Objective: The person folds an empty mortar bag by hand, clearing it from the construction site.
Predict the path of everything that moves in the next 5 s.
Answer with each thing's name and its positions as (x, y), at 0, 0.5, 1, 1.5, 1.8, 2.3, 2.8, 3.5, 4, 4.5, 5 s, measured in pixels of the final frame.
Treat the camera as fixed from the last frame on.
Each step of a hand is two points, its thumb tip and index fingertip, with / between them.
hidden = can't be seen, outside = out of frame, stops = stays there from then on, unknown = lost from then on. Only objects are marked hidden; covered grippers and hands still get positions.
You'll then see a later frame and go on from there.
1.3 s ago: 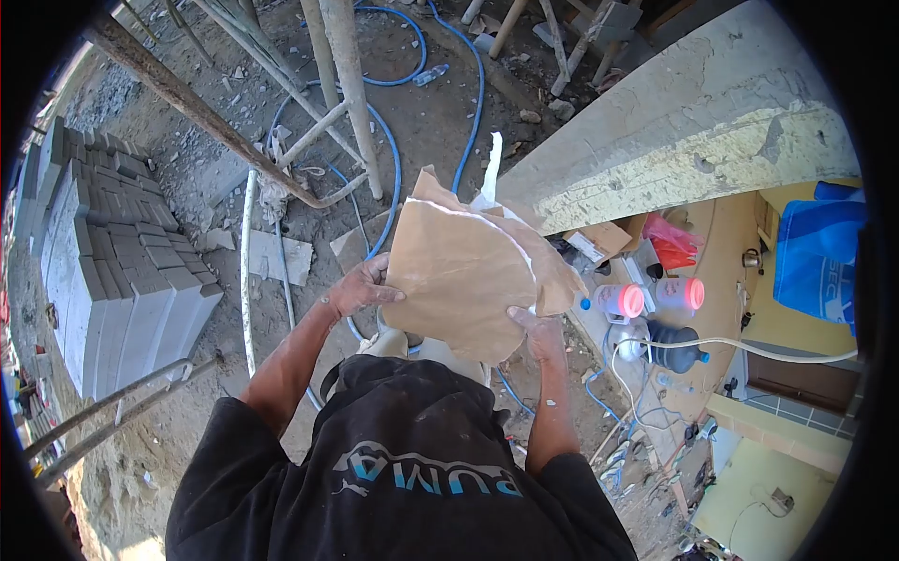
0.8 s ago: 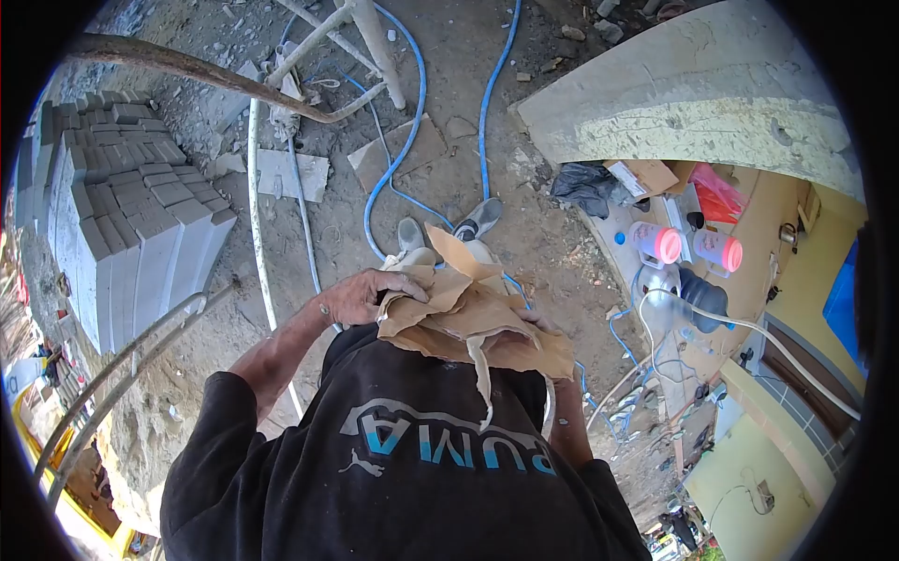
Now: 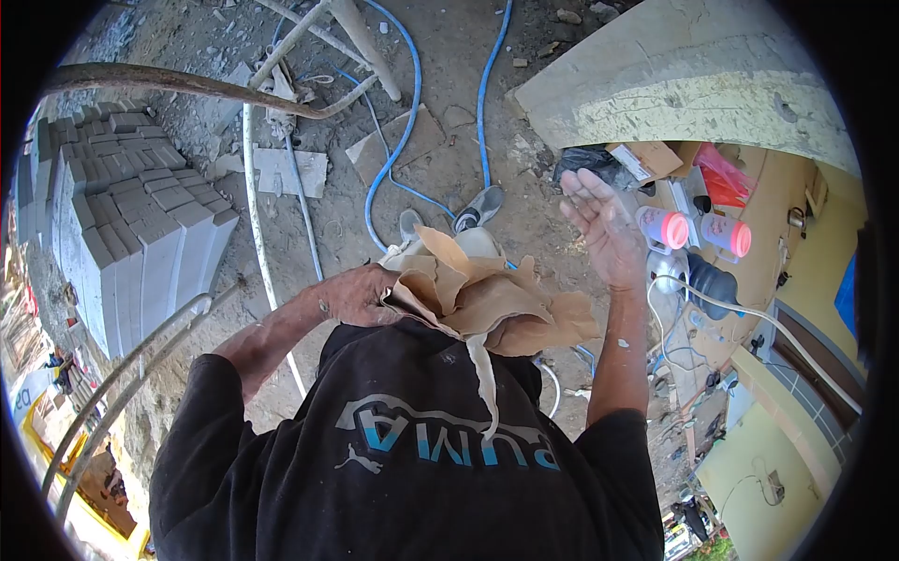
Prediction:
torn brown paper mortar bag: (478, 297) (444, 281) (448, 273) (450, 278) (461, 272) (419, 146) outside outside outside hidden outside
left hand: (405, 317)/(410, 303) (392, 286)/(392, 303) (390, 270)/(386, 288) (388, 269)/(391, 235) (416, 293)/(423, 264) (398, 162)/(396, 166) outside outside outside outside outside
right hand: (593, 221)/(574, 187) (504, 328)/(487, 309) (507, 281)/(507, 267) (497, 273)/(505, 268) (497, 252)/(508, 241) (564, 115)/(565, 121) outside outside unknown

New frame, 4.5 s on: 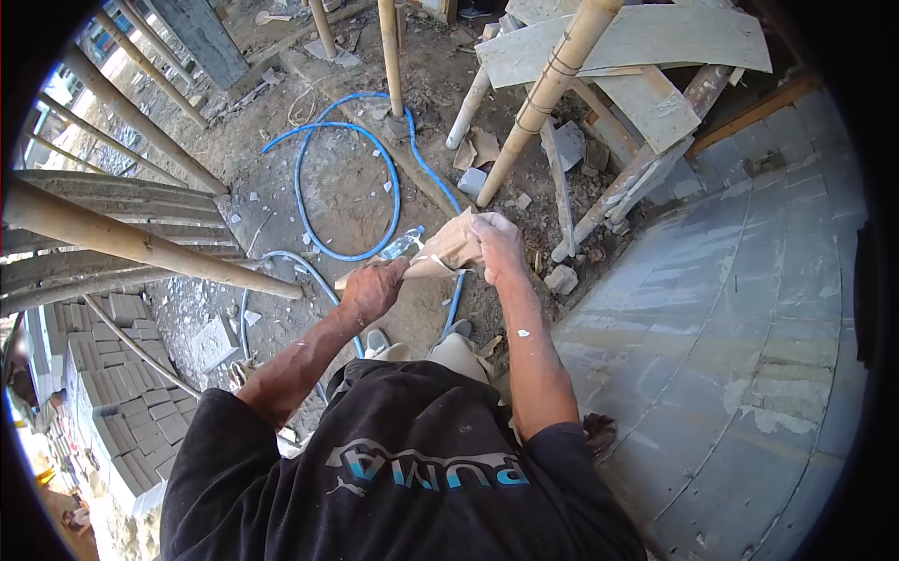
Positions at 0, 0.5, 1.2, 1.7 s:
torn brown paper mortar bag: (442, 250) (436, 246) (400, 290) (412, 287)
left hand: (397, 281)/(398, 272) (403, 263)/(408, 247) (357, 291)/(356, 305) (387, 310)/(391, 284)
right hand: (477, 216)/(476, 221) (487, 268)/(488, 241) (430, 293)/(430, 300) (430, 275)/(432, 295)

